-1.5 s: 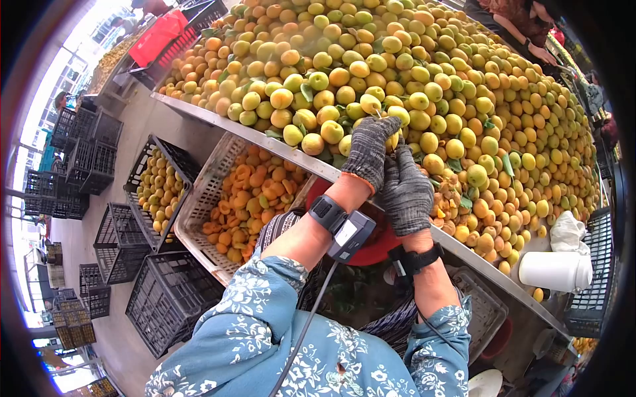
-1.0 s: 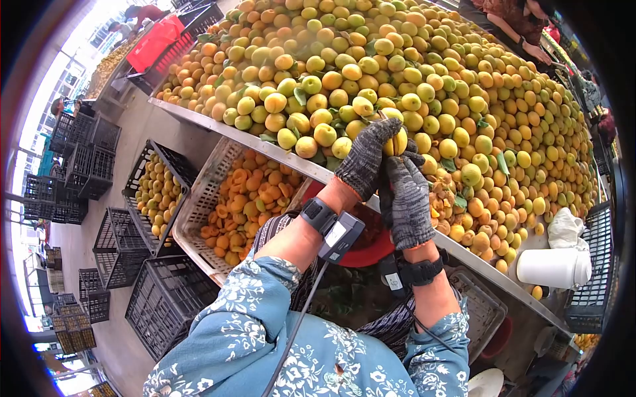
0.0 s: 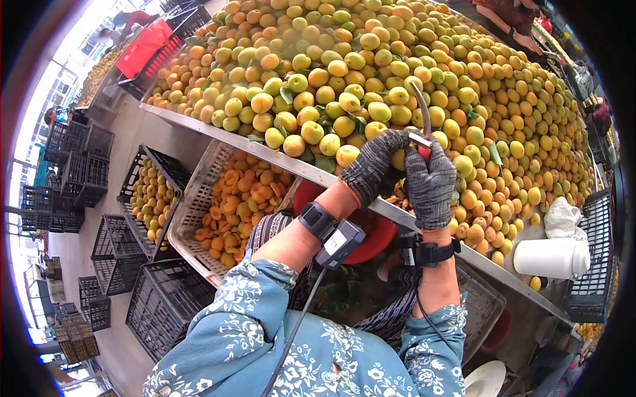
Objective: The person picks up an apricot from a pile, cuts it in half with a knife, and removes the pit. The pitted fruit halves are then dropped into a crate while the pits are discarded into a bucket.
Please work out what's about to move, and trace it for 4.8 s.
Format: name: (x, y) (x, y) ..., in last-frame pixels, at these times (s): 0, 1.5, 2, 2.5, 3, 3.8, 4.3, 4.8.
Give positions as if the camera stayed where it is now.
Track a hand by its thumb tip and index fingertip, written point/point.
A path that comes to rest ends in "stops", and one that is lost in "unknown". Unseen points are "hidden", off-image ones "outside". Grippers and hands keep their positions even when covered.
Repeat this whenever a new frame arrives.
red-handled curved knife: (422, 140) (453, 141) (435, 138) (422, 155) (395, 249) (433, 376) (428, 371) (421, 372)
yellow apricot: (401, 156) (419, 150) (399, 157) (333, 150) (184, 209) (270, 278) (306, 289) (405, 359)
left hand: (410, 151)/(413, 141) (411, 152)/(427, 145) (393, 152)/(397, 144) (328, 155)/(341, 132) (170, 195)/(190, 198) (234, 260)/(292, 270) (298, 277)/(318, 277) (416, 355)/(416, 355)
right hand: (410, 150)/(412, 136) (436, 142)/(431, 133) (418, 143)/(415, 133) (401, 164)/(400, 152) (372, 252)/(376, 237) (421, 374)/(424, 364) (410, 373)/(416, 361) (407, 373)/(412, 368)

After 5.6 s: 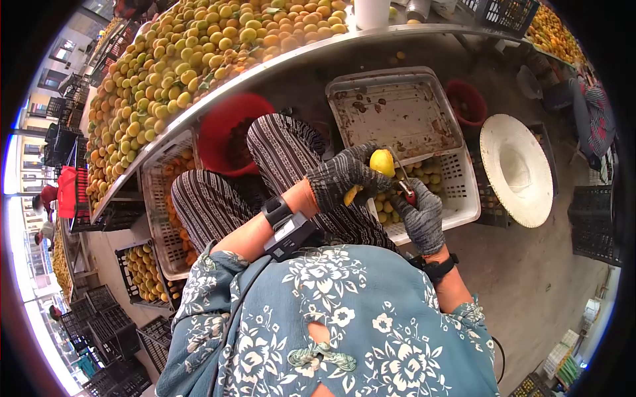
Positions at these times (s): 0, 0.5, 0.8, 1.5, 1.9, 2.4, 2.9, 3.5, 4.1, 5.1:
red-handled curved knife: (406, 187) (451, 180) (459, 174) (415, 171) (370, 156) (356, 153) (359, 148) (354, 158) (209, 189) (141, 129)
yellow apricot: (381, 165) (391, 195) hidden hidden hidden hidden hidden hidden hidden hidden
left hand: (388, 185)/(392, 164) (405, 155)/(406, 163) (372, 123)/(385, 128) (293, 176)/(306, 166) (376, 147)/(383, 150) (361, 135)/(368, 148) (360, 130)/(369, 145) (361, 137)/(366, 150) (197, 150)/(214, 170) (131, 121)/(139, 119)
right hand: (394, 193)/(400, 184) (434, 184)/(436, 177) (443, 177)/(446, 170) (404, 182)/(406, 177) (367, 174)/(362, 161) (381, 221)/(380, 220) (383, 244)/(383, 245) (384, 213)/(382, 210) (322, 97)/(315, 102) (146, 143)/(147, 145)

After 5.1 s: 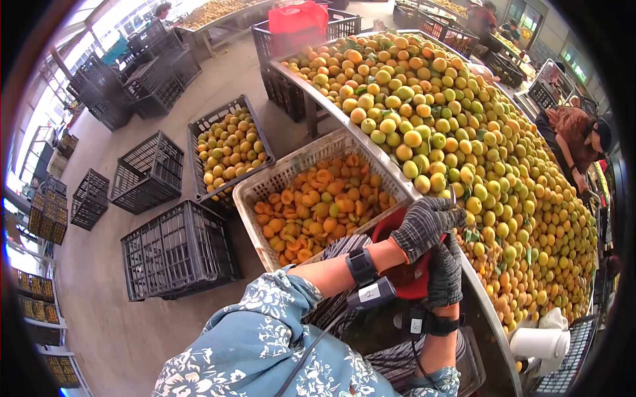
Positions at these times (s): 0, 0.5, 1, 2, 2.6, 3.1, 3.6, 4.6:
red-handled curved knife: (449, 224) (494, 221) (503, 217) (507, 216) (526, 229) (534, 236) (531, 238) (535, 253)
small green apricot: hidden hidden hidden hidden (480, 129) hidden hidden (515, 178)
left hand: (462, 213)/(459, 214) (404, 117)/(404, 120) (434, 106)/(435, 106) (459, 123)/(448, 105) (487, 124)/(485, 124) (518, 160)/(520, 158) (509, 162)/(509, 161) (517, 186)/(525, 183)
right hand: (434, 237)/(427, 228) (495, 221)/(485, 221) (502, 218)/(494, 217) (504, 218)/(501, 217) (523, 228)/(517, 226) (531, 233)/(527, 232) (528, 235)/(525, 235) (532, 249)/(526, 249)

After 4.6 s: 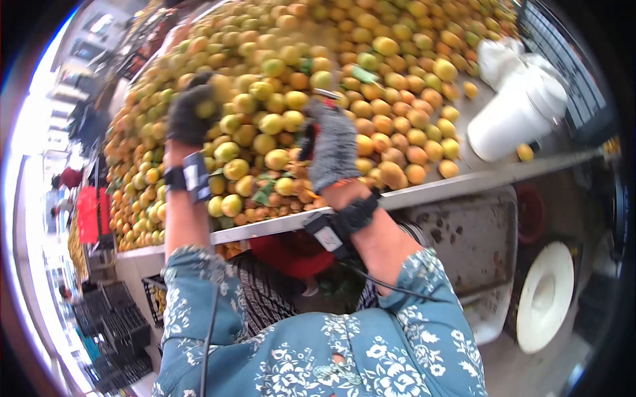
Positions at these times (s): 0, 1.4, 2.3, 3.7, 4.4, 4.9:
red-handled curved knife: (326, 96) (345, 93) (363, 72) (388, 71) (385, 73) (361, 79)
orange-yellow apricot: hidden hidden hidden hidden (296, 71) (428, 160)
left hand: (222, 101)/(219, 88) (208, 113)/(214, 110) (266, 121)/(253, 95) (281, 79)/(281, 67) (301, 82)/(307, 58) (384, 214)/(402, 180)
right hand: (312, 105)/(309, 115) (333, 92)/(328, 99) (350, 74)/(348, 74) (375, 69)/(364, 75) (371, 72)/(365, 78) (357, 83)/(354, 84)

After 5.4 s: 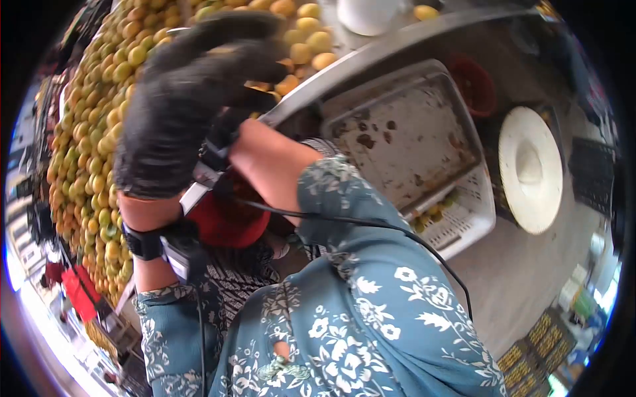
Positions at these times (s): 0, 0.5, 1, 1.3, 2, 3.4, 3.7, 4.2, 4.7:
red-handled curved knife: (176, 39) (168, 47) (148, 59) (146, 63) (149, 64) (132, 85) (134, 89) (136, 87) (143, 78)
yellow-green apricot: hidden hidden hidden hidden hidden hidden hidden (60, 167) (62, 205)
left hand: (191, 185)/(194, 162) (99, 212)/(99, 205) (113, 198)/(107, 194) (109, 198)/(98, 195) (115, 165)/(109, 164) (102, 126)/(92, 123) (106, 117)/(94, 112) (60, 169)/(62, 161) (97, 207)/(91, 199)
right hand: (167, 55)/(169, 58) (158, 55)/(160, 58) (139, 68)/(146, 72) (139, 71)/(144, 75) (141, 73)/(147, 78) (131, 96)/(134, 100) (130, 101)/(136, 104) (133, 97)/(138, 100) (137, 87)/(143, 88)

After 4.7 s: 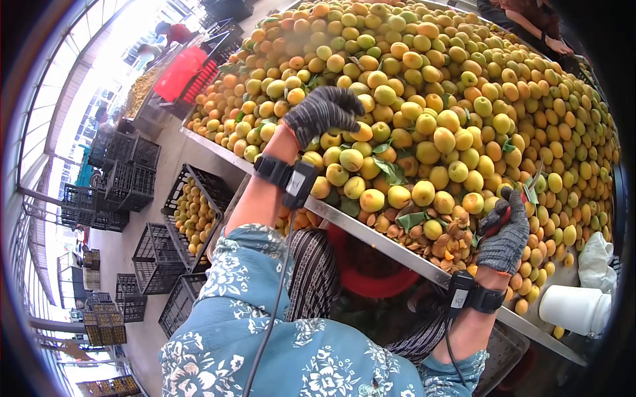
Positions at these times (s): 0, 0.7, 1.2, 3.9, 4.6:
red-handled curved knife: (521, 197) (521, 200) (512, 201) (524, 210) (477, 190)
yellow-green apricot: (348, 64) (283, 107) hidden hidden hidden
left hand: (359, 126)/(363, 112) (284, 122)/(293, 106) (319, 123)/(315, 104) (406, 160)/(417, 143) (334, 171)/(332, 159)
right hand: (514, 192)/(508, 190) (513, 196)/(506, 194) (507, 197)/(496, 197) (511, 209)/(505, 210) (477, 193)/(470, 192)

